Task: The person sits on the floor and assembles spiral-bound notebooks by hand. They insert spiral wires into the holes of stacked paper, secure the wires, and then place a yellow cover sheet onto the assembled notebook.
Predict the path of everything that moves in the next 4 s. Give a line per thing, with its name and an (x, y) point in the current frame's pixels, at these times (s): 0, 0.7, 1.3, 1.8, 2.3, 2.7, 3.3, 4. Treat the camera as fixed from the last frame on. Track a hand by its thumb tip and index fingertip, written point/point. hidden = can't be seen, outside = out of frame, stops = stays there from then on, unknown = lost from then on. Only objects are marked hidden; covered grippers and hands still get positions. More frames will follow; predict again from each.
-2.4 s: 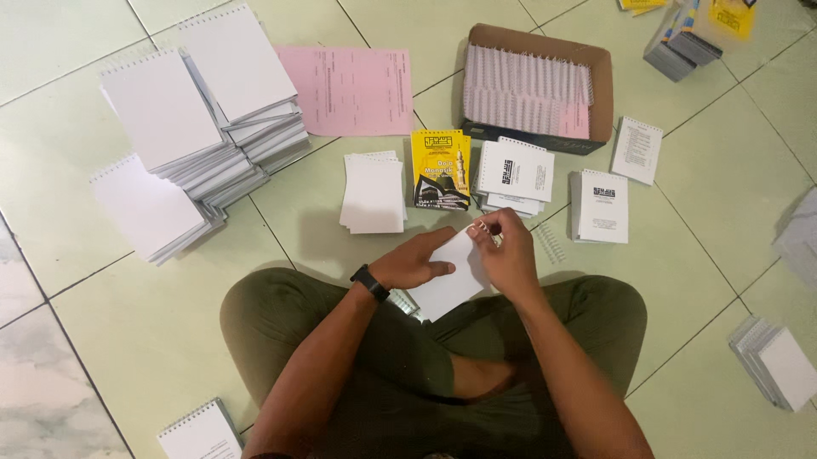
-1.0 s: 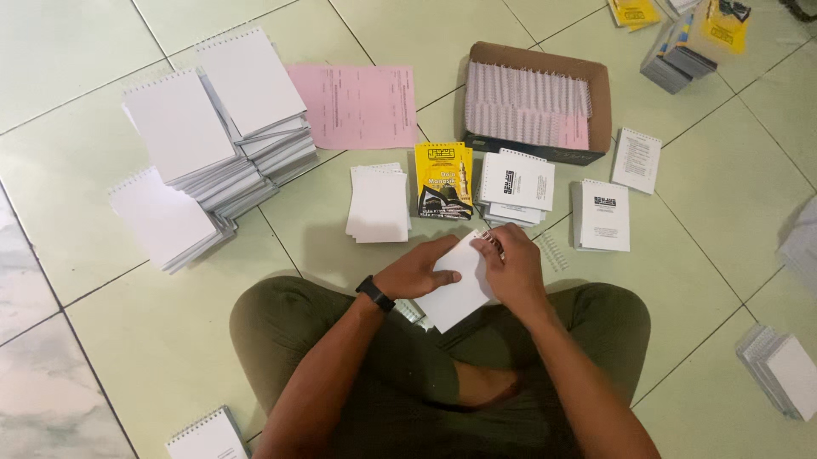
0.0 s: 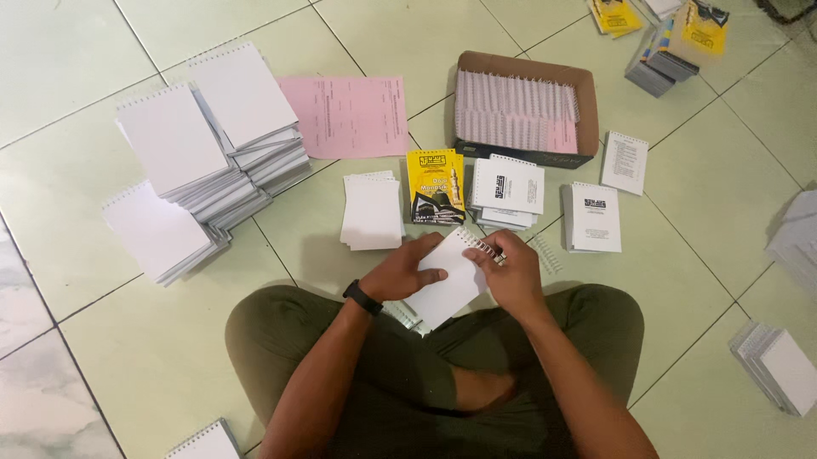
white notebook: (446, 280) (448, 280) (446, 275) (446, 274) (443, 271) (446, 272) (445, 275) (459, 258)
white spiral wire: (483, 247) (482, 246) (477, 242) (481, 242) (473, 237) (472, 242) (473, 243) (463, 254)
left hand: (454, 271)/(445, 231) (454, 273)/(450, 238) (448, 266)/(449, 247) (447, 266)/(453, 243) (443, 263)/(450, 234) (445, 266)/(451, 244) (447, 266)/(450, 249) (436, 257)/(451, 242)
right hand: (467, 252)/(481, 250) (477, 251)/(488, 253) (480, 253)/(487, 254) (484, 251)/(492, 253) (482, 256)/(499, 255) (474, 267)/(491, 256) (474, 252)/(476, 242) (470, 256)/(477, 230)

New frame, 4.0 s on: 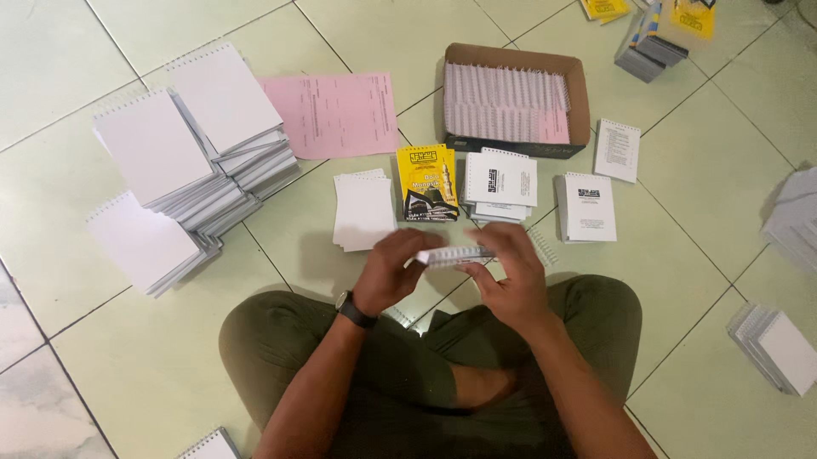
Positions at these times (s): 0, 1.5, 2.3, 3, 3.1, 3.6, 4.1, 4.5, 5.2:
white notebook: (452, 258) (447, 273) (444, 283) (436, 277) (437, 275) (430, 281) (428, 285) (429, 274) (333, 258)
white spiral wire: (456, 254) (463, 253) (466, 258) (460, 249) (463, 250) (457, 251) (452, 248) (459, 245) (326, 201)
left hand: (429, 257)/(443, 241) (444, 275)/(452, 259) (444, 275)/(446, 268) (437, 266)/(435, 260) (438, 267)/(436, 259) (439, 271)/(439, 263) (444, 271)/(445, 261) (434, 262)/(435, 248) (315, 271)/(278, 244)
right hand: (463, 255)/(469, 229) (470, 265)/(468, 252) (454, 264)/(465, 255) (456, 264)/(468, 258) (460, 266)/(473, 264) (445, 262)/(457, 258) (434, 250)/(441, 243) (448, 254)/(465, 251) (467, 266)/(467, 241)

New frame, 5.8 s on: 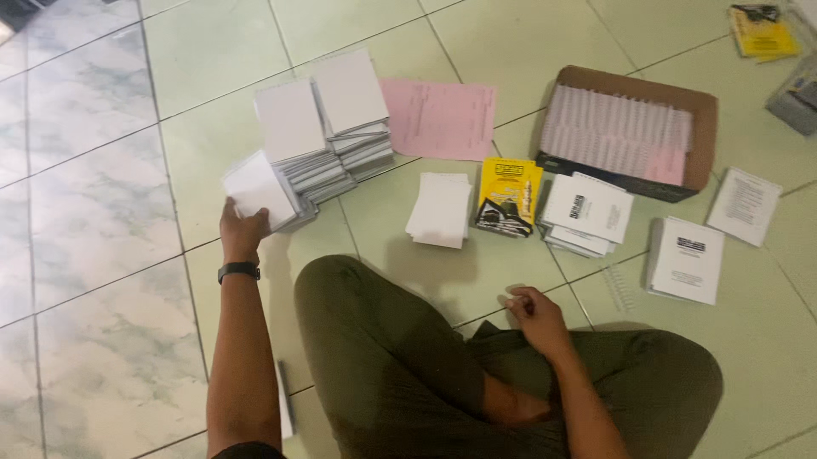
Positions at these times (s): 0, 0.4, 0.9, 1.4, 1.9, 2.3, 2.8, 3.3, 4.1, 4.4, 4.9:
stack of printed white pages: (588, 208) (588, 208) (580, 204) (584, 211) (528, 258) (524, 260) (519, 258) (436, 200) (427, 209) (429, 211) (434, 210)
left hand: (268, 205)/(231, 195) (248, 209)/(215, 202) (340, 233)/(329, 211) (345, 230)/(344, 210) (514, 263)/(512, 241) (506, 265)/(511, 251) (505, 266)/(503, 248) (438, 203)/(430, 185) (428, 208)/(422, 193) (432, 208)/(426, 194) (436, 206)/(431, 194)
right hand: (508, 300)/(513, 293) (542, 284)/(535, 277) (592, 207)/(597, 181) (600, 213)/(607, 192) (536, 272)/(544, 258) (541, 273)/(540, 260) (540, 278)/(538, 271) (521, 213)/(551, 210) (532, 211)/(542, 208) (530, 209)/(546, 202) (526, 210)/(529, 207)

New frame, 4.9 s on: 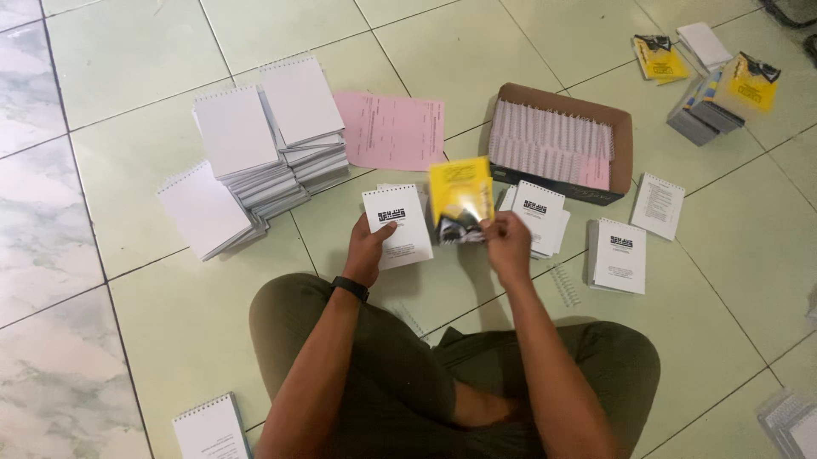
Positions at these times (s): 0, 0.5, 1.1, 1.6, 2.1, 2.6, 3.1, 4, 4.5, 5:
stack of printed white pages: (397, 226) (346, 207) (341, 208) (332, 211) (336, 214) (394, 237) (395, 236) (401, 237) (420, 243) (464, 267)
yellow cover sheet: (462, 199) (376, 208) (369, 205) (360, 204) (363, 208) (402, 246) (426, 260) (428, 263) (421, 278) hidden
white-backed cover sheet: (415, 222) (415, 222) (406, 226) (403, 232) (440, 250) (428, 235) (430, 235) (431, 235) (429, 243) (464, 274)
left hand: (400, 221)/(393, 209) (356, 208)/(339, 192) (349, 207)/(327, 194) (339, 206)/(324, 197) (340, 209)/(317, 200) (401, 231)/(400, 216) (410, 231)/(406, 211) (414, 231)/(412, 209) (424, 240)/(409, 211) (452, 275)/(429, 247)
right hand: (484, 221)/(486, 218) (425, 243)/(428, 245) (405, 255)/(401, 243) (409, 248)/(406, 249) (462, 260)/(466, 258) (437, 279)/(436, 264) (469, 276)/(470, 242) (456, 278)/(460, 242) (441, 271)/(453, 247) (484, 288)/(486, 275)

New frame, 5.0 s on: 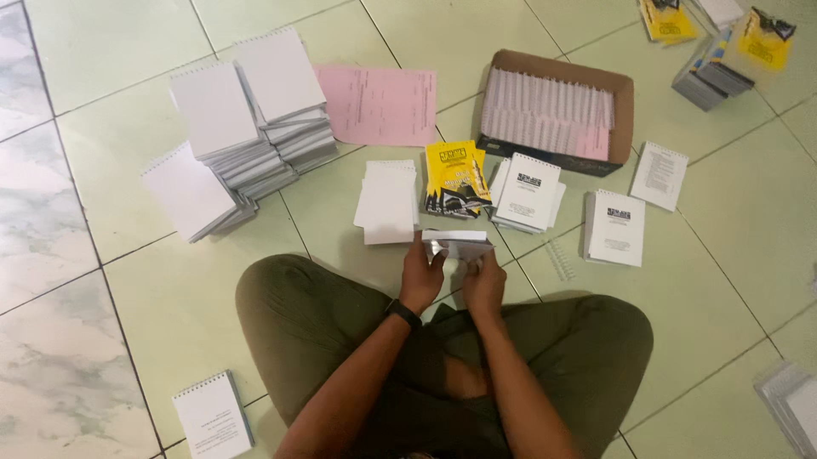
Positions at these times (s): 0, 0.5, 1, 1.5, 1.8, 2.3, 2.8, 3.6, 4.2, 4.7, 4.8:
stack of printed white pages: (454, 242) (459, 247) (462, 249) (462, 245) (459, 246) (458, 245) (446, 239) (382, 219) (433, 313) (438, 336) (439, 339)
white-backed cover sheet: (454, 249) (459, 254) (461, 256) (461, 251) (459, 251) (458, 250) (446, 239) (382, 219) (433, 313) (438, 336) (439, 339)
white spiral wire: hidden hidden hidden hidden hidden hidden hidden (428, 281) (525, 275) (450, 286) (452, 287)
left hand: (442, 250)/(419, 222) (444, 258)/(439, 248) (438, 256)/(441, 248) (441, 253)/(436, 231) (439, 250)/(436, 228) (439, 254)/(430, 233) (439, 242)/(432, 234) (376, 225)/(365, 218) (420, 315)/(419, 302) (426, 341)/(423, 325) (427, 343)/(426, 328)
right hand: (476, 262)/(477, 250) (470, 265)/(473, 258) (472, 267)/(476, 256) (470, 265)/(474, 258) (468, 262)/(473, 256) (470, 262)/(471, 255) (456, 266)/(461, 260) (426, 283)/(423, 272) (524, 275)/(552, 241) (451, 300)/(451, 273) (451, 301)/(451, 275)

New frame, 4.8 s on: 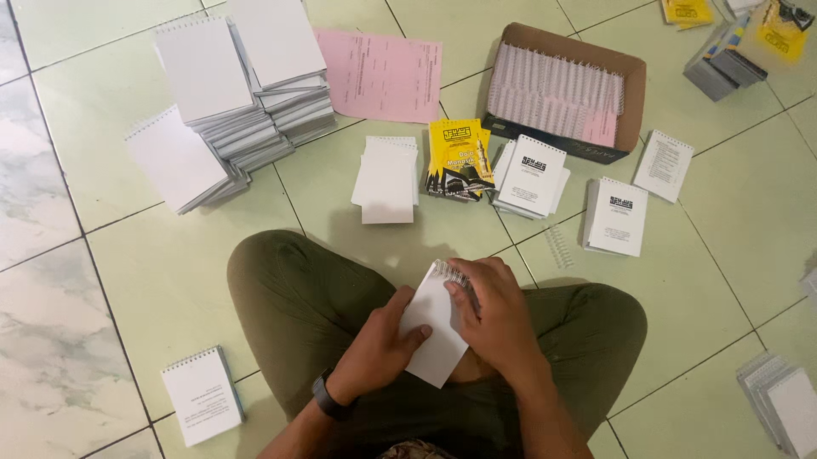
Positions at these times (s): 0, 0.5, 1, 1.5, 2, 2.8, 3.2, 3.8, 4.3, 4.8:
stack of printed white pages: (437, 325) (447, 332) (454, 340) (449, 342) (445, 344) (440, 341) (409, 327) (425, 351) (430, 357) (427, 370)
white-backed cover sheet: (437, 325) (447, 332) (454, 340) (449, 342) (445, 344) (440, 339) (409, 327) (425, 348) (430, 354) (425, 365)
white spiral wire: (453, 273) (477, 280) (471, 281) (469, 287) (481, 299) (477, 356) (491, 346) (478, 384) (472, 383) (461, 387)
left hand: (424, 329)/(424, 313) (440, 342)/(440, 315) (437, 346)/(445, 310) (427, 350)/(443, 307) (425, 356)/(435, 325) (409, 361)/(433, 336) (417, 364)/(422, 342) (403, 368)/(419, 347) (398, 392)/(418, 350) (380, 379)/(409, 357)
right hand: (451, 287)/(453, 261) (462, 293)/(458, 263) (459, 289)/(458, 282) (450, 296)/(453, 287) (454, 299)/(455, 293) (474, 349)/(466, 343) (484, 376)/(495, 364) (492, 385)/(467, 344) (479, 378)/(470, 352) (462, 397)/(461, 352)

